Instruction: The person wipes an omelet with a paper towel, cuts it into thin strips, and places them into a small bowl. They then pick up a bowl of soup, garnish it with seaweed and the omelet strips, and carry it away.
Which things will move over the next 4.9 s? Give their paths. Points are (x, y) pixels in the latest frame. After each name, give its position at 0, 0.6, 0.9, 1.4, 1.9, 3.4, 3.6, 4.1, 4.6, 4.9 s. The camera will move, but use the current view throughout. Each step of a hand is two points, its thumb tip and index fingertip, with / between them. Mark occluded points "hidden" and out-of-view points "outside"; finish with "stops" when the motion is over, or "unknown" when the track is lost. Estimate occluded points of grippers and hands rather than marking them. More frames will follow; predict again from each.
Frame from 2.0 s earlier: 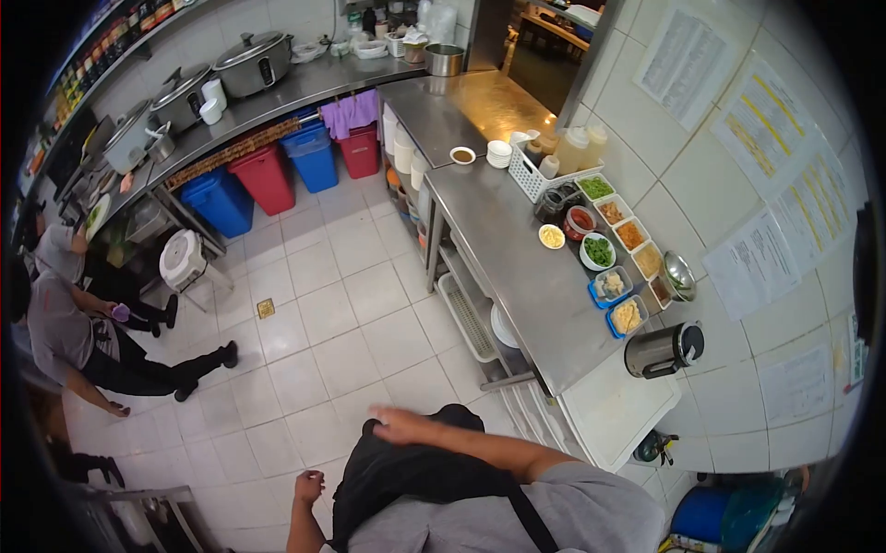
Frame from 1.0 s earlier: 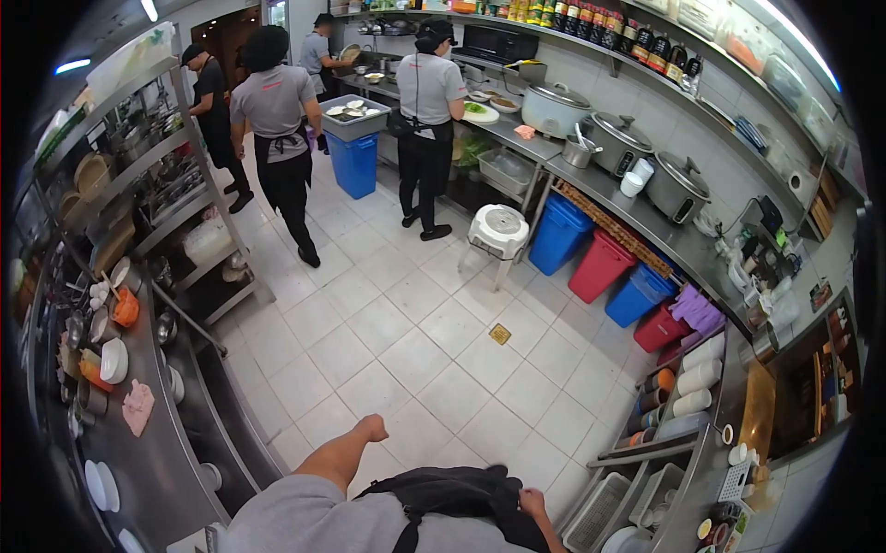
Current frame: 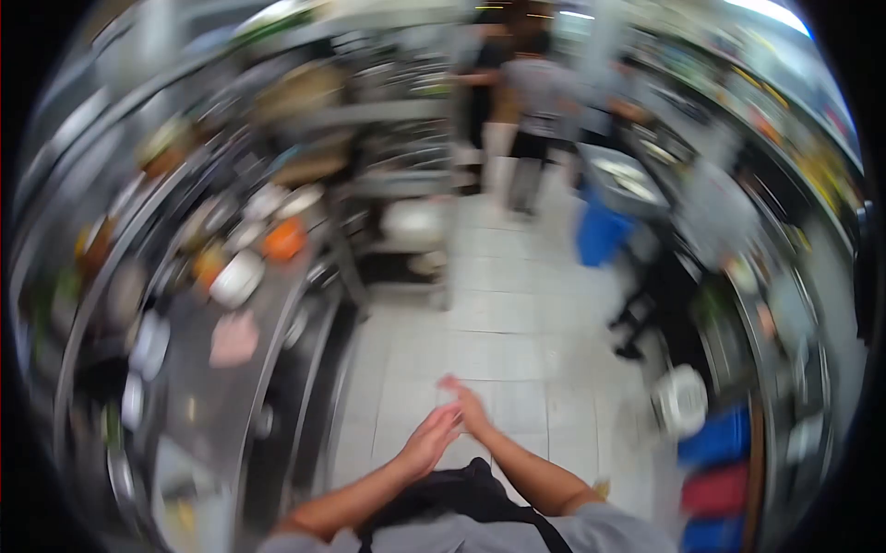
white bowl of soup on a saucer: hidden (149, 342) (149, 342) (149, 342) (149, 342) (149, 342) (149, 342) (151, 346) (152, 369) (163, 393)
left hand: (446, 413)/(463, 404) (381, 337)/(372, 335) (339, 310)/(353, 299) (363, 339)/(334, 335) (428, 532)/(437, 535) (324, 533)/(331, 534) (331, 537)/(339, 538) (342, 528)/(350, 530) (336, 534)/(343, 535) (344, 536)/(351, 537)
right hand: (452, 387)/(442, 381) (374, 251)/(341, 263) (337, 330)/(319, 320) (312, 336)/(307, 369) (268, 376)/(270, 401) (168, 351)/(172, 355) (163, 348)/(167, 352) (164, 354)/(166, 353) (174, 374)/(178, 375) (188, 393)/(192, 392)

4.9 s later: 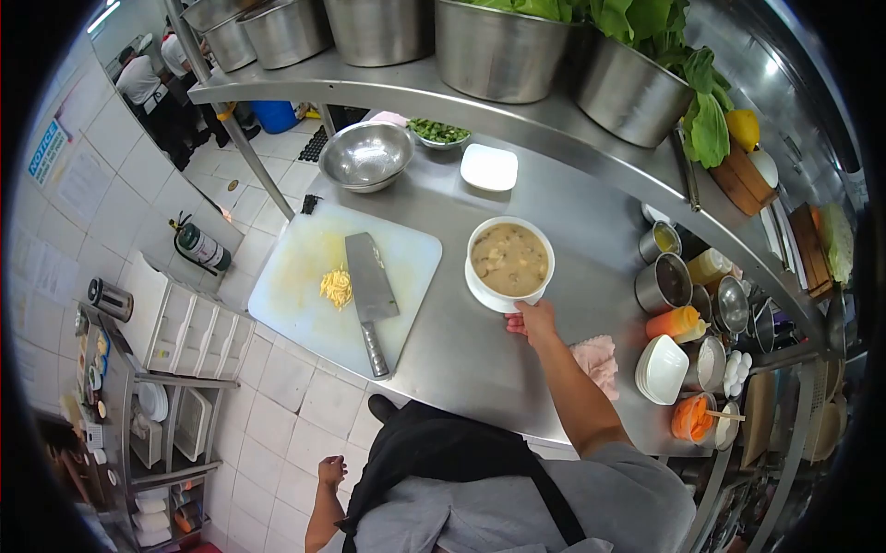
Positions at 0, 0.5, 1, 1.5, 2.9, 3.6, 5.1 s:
white bowl of soup on a saucer: (509, 260) (455, 327) (453, 343) stops
dark seaweed strips: (310, 203) (310, 203) (310, 203) (310, 203) (420, 283) (462, 346) (462, 346)
left hand: (342, 455)/(343, 457) (341, 458)/(341, 460) (331, 453)/(333, 455) (291, 263)/(290, 256) (420, 296)/(434, 265) (407, 291)/(420, 279) (302, 268)/(302, 254)
right hand: (516, 301)/(518, 303) (478, 364)/(483, 360) (482, 376)/(485, 374) (519, 371)/(538, 360) unknown

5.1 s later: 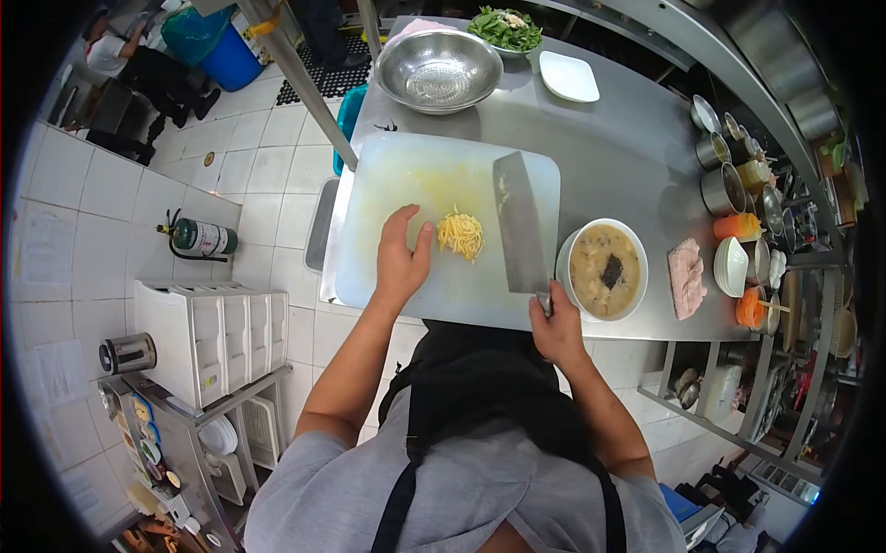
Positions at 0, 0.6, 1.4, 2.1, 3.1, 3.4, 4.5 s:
steel cleaver: (523, 235) (526, 283) (488, 283) (604, 325) (648, 342) (611, 331) (461, 218)
pile of yellow omelet strips: (460, 234) (468, 229) (475, 216) hidden (608, 273) stops
left hand: (425, 226)/(415, 208) (479, 227)/(459, 202) (487, 214)/(480, 188) (643, 272)/(649, 255) (584, 202)/(569, 176) (428, 237)/(413, 222) (279, 248)/(279, 241)
right hand: (531, 303)/(540, 281) (533, 325)/(533, 333) (509, 321)/(516, 332) (631, 369)/(627, 377) (671, 394)/(667, 399) (635, 391)/(633, 397) (482, 280)/(486, 270)

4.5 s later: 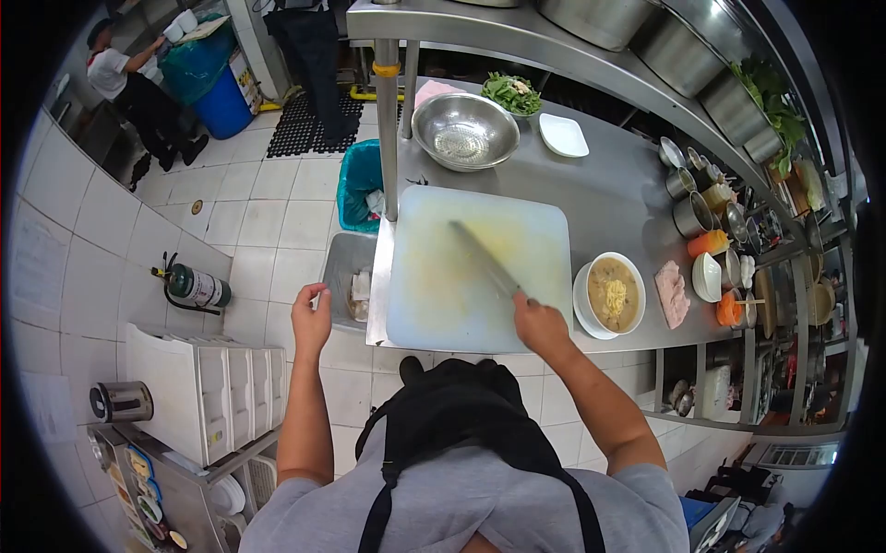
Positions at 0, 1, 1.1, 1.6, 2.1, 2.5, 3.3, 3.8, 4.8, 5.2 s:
steel cleaver: (490, 263) (552, 303) (527, 298) (509, 282) (507, 251) (545, 299) (452, 309) (444, 299) (350, 289) (359, 296)
left hand: (326, 292)/(323, 286) (311, 278)/(311, 272) (309, 284)/(309, 279) (315, 293)/(314, 285) (319, 307)/(316, 297) (307, 350)/(306, 342) (297, 274)/(302, 268) (286, 277)/(291, 271) (314, 254)/(323, 229) (333, 299)/(349, 274)
right hand: (524, 310)/(525, 302) (554, 332)/(550, 345) (534, 329)/(534, 341) (519, 311)/(522, 320) (522, 271)/(527, 287) (553, 333)/(555, 346) (451, 342)/(449, 356) (443, 330)/(441, 345) (360, 326)/(364, 342) (364, 329)/(366, 344)

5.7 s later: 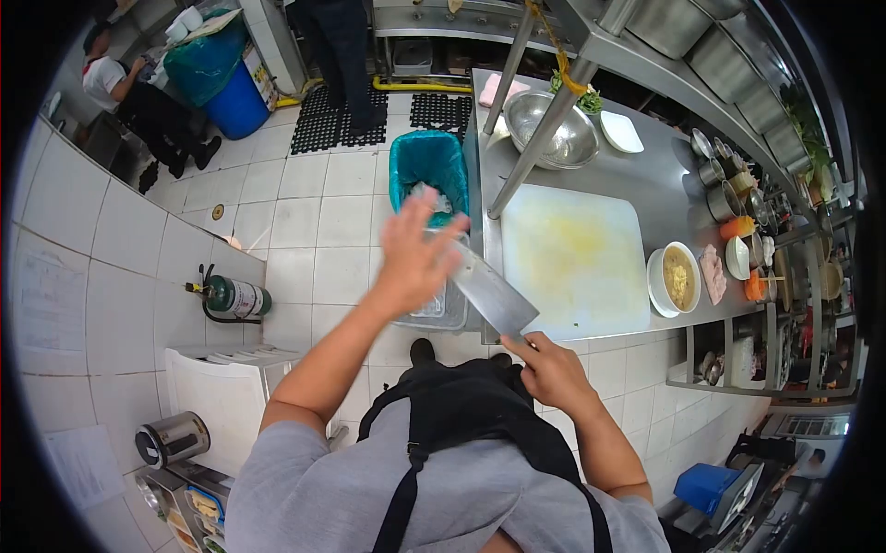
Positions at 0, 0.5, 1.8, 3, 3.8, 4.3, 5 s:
steel cleaver: (494, 297) (494, 309) (565, 276) stops
pink cloth: (713, 274) (713, 274) (713, 274) (713, 274) (712, 280) (704, 287) (713, 295)
left hand: (460, 256)/(462, 223) (455, 283)/(451, 257) (685, 386)/(696, 371) (719, 312)/(714, 296) (724, 290)/(719, 272) (696, 354)/(682, 347) (679, 297)/(659, 288)
right hand: (529, 368)/(506, 336) (530, 374)/(527, 372) (638, 444)/(646, 433) (732, 337)/(733, 328) (724, 299)/(724, 288) (723, 299)/(720, 288) (695, 257)/(682, 248)

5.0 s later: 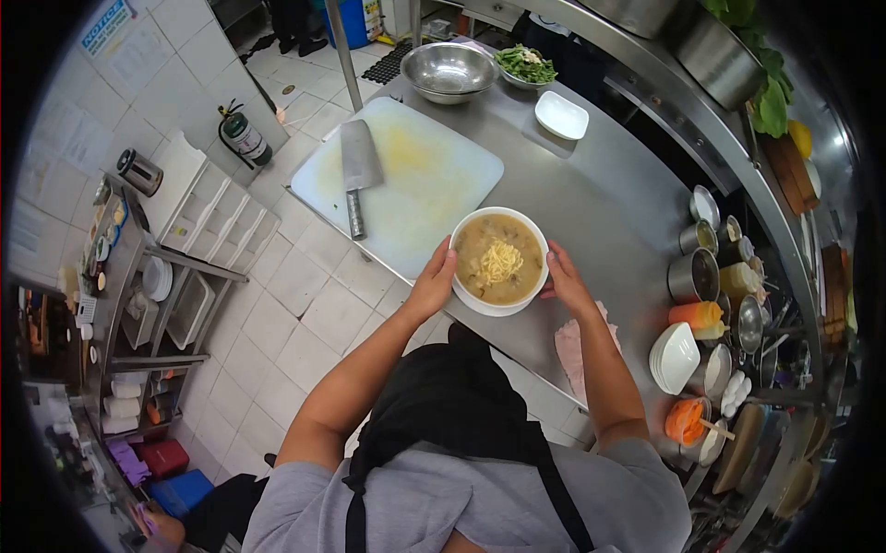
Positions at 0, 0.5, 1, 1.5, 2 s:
white bowl of soup on a saucer: (498, 259) (503, 260) (503, 260) (479, 280) (342, 311)
pile of yellow omelet strips: (500, 261) (507, 264) (506, 263) (481, 283) (342, 315)
left hand: (453, 251)/(451, 241) (467, 248)/(451, 234) (462, 239)/(465, 230) (420, 275)/(423, 259) (270, 330)/(280, 310)
right hand: (547, 252)/(547, 244) (541, 256)/(534, 241) (547, 233)/(529, 237) (527, 240)/(506, 239) (371, 258)/(362, 261)

